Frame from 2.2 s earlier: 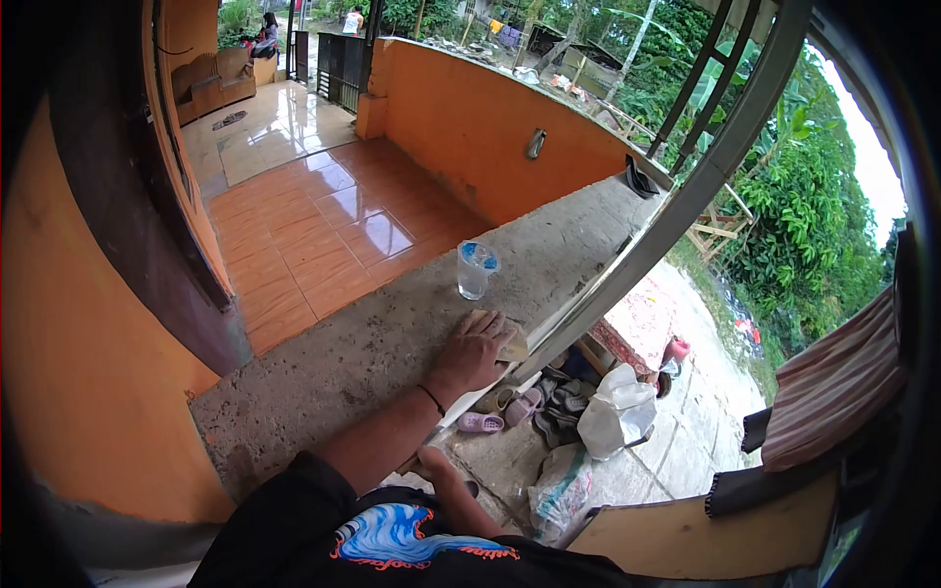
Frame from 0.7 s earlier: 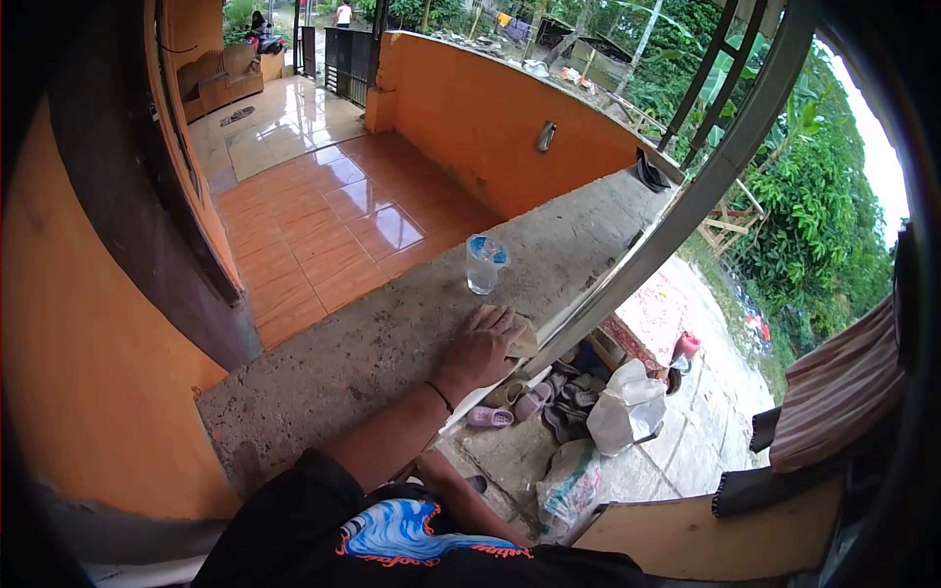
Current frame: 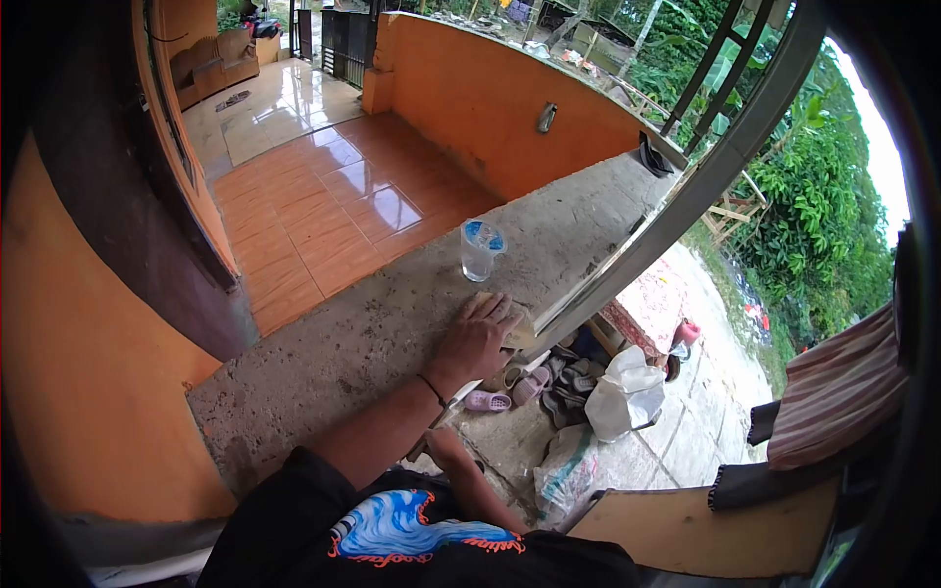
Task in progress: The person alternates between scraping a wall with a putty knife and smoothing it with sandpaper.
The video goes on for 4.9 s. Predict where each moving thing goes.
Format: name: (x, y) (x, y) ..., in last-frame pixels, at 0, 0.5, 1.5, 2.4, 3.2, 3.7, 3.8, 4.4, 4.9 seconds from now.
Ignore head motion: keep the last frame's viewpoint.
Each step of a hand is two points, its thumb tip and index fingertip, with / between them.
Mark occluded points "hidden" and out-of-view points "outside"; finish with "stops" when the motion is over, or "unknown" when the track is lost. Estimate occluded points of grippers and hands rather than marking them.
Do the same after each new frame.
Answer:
wide putty knife with wooden grip: hidden hidden hidden (427, 428) (488, 380) (520, 350) (506, 359) (518, 351) (553, 323)
right hand: (418, 434)/(410, 420) (415, 430)/(412, 415) (398, 426)/(394, 422) (422, 426)/(410, 428) (486, 382)/(475, 376) (520, 353)/(509, 348) (506, 353)/(496, 349) (517, 349)/(509, 344) (553, 320)/(548, 316)

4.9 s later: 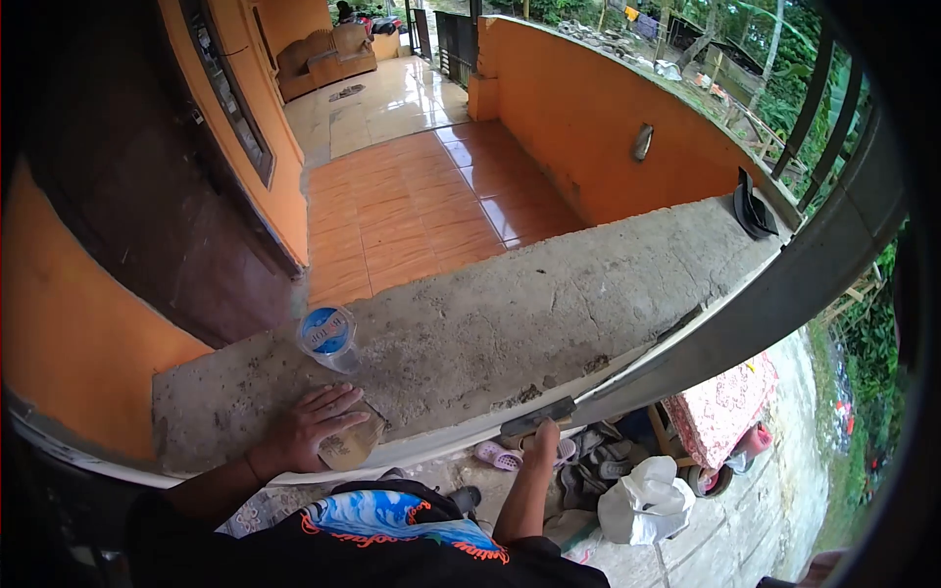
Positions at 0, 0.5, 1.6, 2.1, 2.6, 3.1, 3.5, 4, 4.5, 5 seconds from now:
wide putty knife with wooden grip: (538, 419) (553, 410) (378, 473) (395, 458) (401, 458) (398, 459) (395, 458) (381, 464) (379, 461) (391, 457)
right hand: (538, 416)/(537, 409) (544, 411)/(550, 406) (362, 465)/(372, 458) (379, 454)/(394, 439) (386, 456)/(396, 444) (383, 451)/(394, 437) (375, 452)/(385, 441) (365, 460)/(367, 453) (363, 463)/(362, 459) (376, 460)/(371, 460)

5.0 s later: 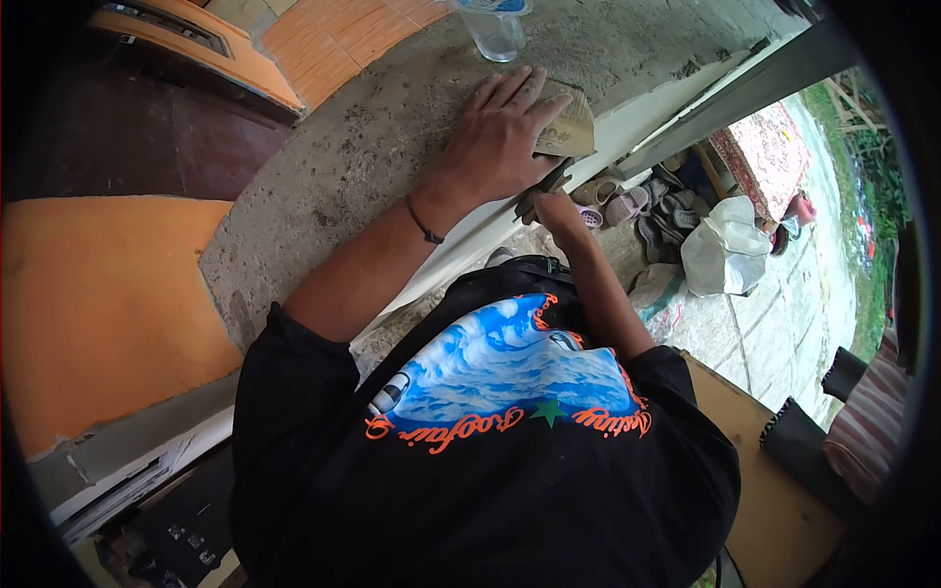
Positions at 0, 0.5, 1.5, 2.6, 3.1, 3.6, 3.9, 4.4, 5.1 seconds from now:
wide putty knife with wooden grip: (545, 185) (535, 191) (547, 177) (555, 191) (548, 194) (561, 179) (566, 179) (571, 176) (552, 192)
right hand: (528, 195)/(519, 200) (519, 195)/(513, 192) (522, 209)/(552, 178) (528, 190)/(529, 185) (525, 191)/(523, 184) (538, 178)/(542, 157) (550, 186)/(550, 173) (549, 182)/(548, 176) (539, 189)/(540, 182)

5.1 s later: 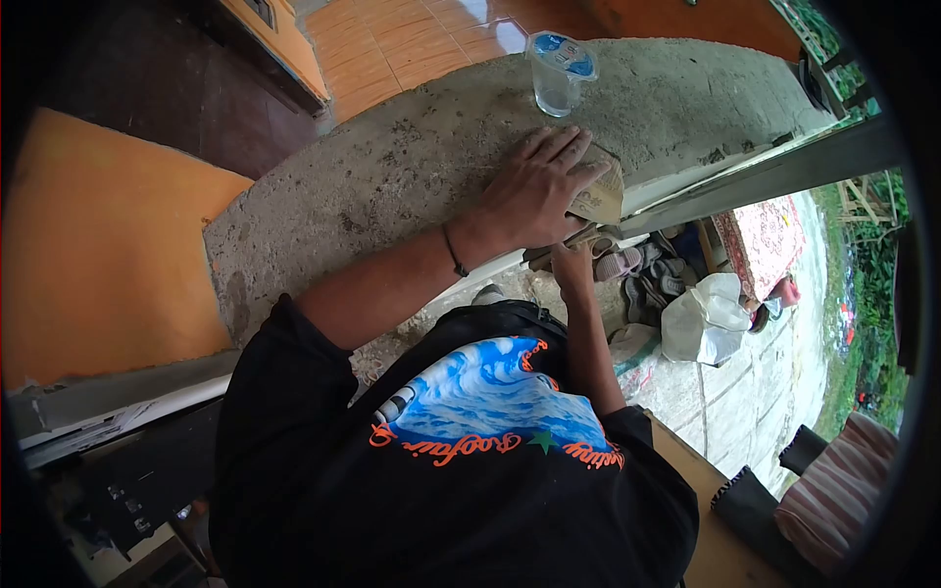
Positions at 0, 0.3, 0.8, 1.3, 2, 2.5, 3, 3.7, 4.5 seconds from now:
wide putty knife with wooden grip: (563, 244) (562, 243) (565, 237) (598, 247) (632, 256) (618, 225) (623, 234) (608, 269) (518, 264)
tan-backed gray sandpaper piece: (594, 185) (594, 185) (597, 186) (600, 190) (606, 177) (603, 174) (606, 182) (616, 196) (606, 213)
left hand: (578, 217)/(608, 162) (578, 215)/(608, 161) (583, 212)/(611, 163) (592, 219)/(615, 171) (606, 175)/(603, 180) (621, 182)/(619, 187) (620, 214)/(611, 203) (594, 198)/(626, 184) (594, 212)/(619, 177)
right hand: (552, 239)/(553, 232) (552, 235)/(552, 228) (558, 238)/(560, 228) (589, 257)/(583, 252) (641, 283)/(633, 245) (631, 253)/(620, 221) (626, 248)/(626, 233) (621, 265)/(611, 263) (522, 263)/(519, 250)

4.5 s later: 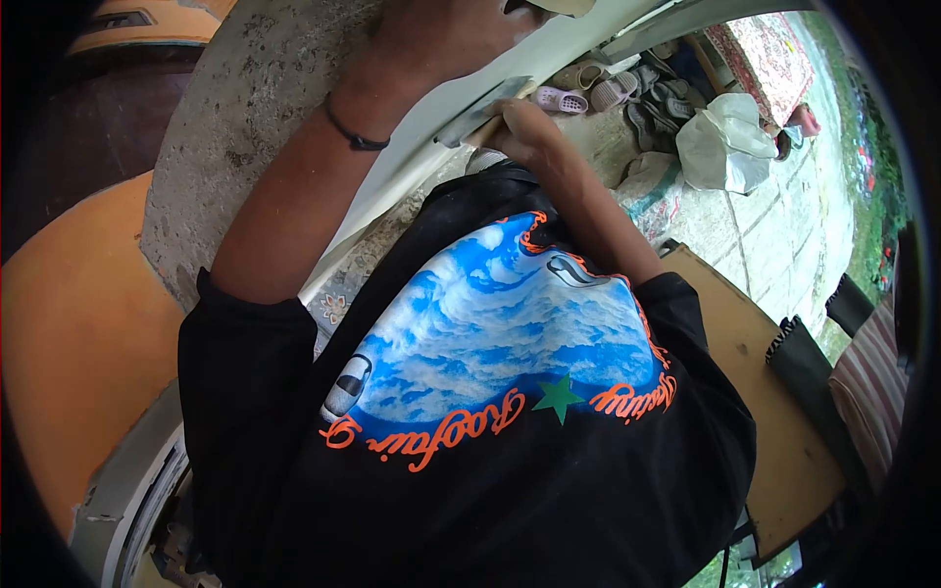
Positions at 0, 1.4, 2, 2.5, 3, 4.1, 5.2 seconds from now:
wide putty knife with wooden grip: (485, 112) (548, 70) (483, 103) (498, 99) (485, 103) (418, 161) (447, 124)
tan-backed gray sandpaper piece: (562, 4) outside outside outside outside hidden outside
right hand: (489, 109)/(481, 96) (543, 67)/(530, 63) (486, 101)/(467, 96) (484, 98)/(468, 97) (487, 101)/(473, 95) (391, 186)/(393, 168) (428, 157)/(434, 126)

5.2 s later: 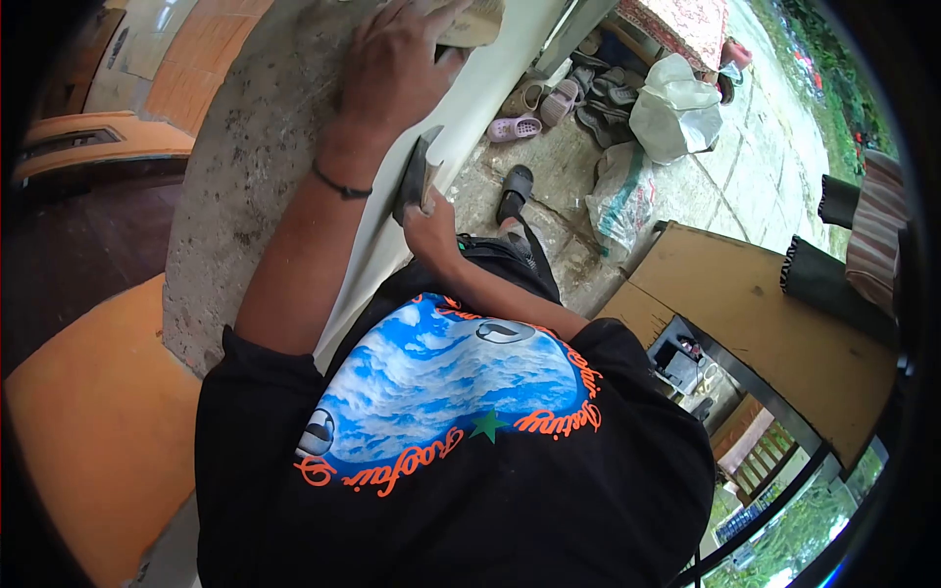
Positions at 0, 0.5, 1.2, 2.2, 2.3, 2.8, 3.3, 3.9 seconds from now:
wide putty knife with wooden grip: (418, 173) (499, 94) (525, 0) outside outside (522, 34) (463, 120) (413, 189)
tan-backed gray sandpaper piece: (469, 18) (440, 14) (415, 23) (421, 23) (422, 23) (427, 20) (340, 127) (368, 104)
left hand: (462, 43)/outside (450, 66)/outside (429, 59)/outside unknown
right hand: (409, 206)/(407, 179) (524, 96)/(502, 91) (514, 23)/outside outside outside (516, 37)/(502, 26) (456, 124)/(447, 110) (407, 207)/(399, 189)

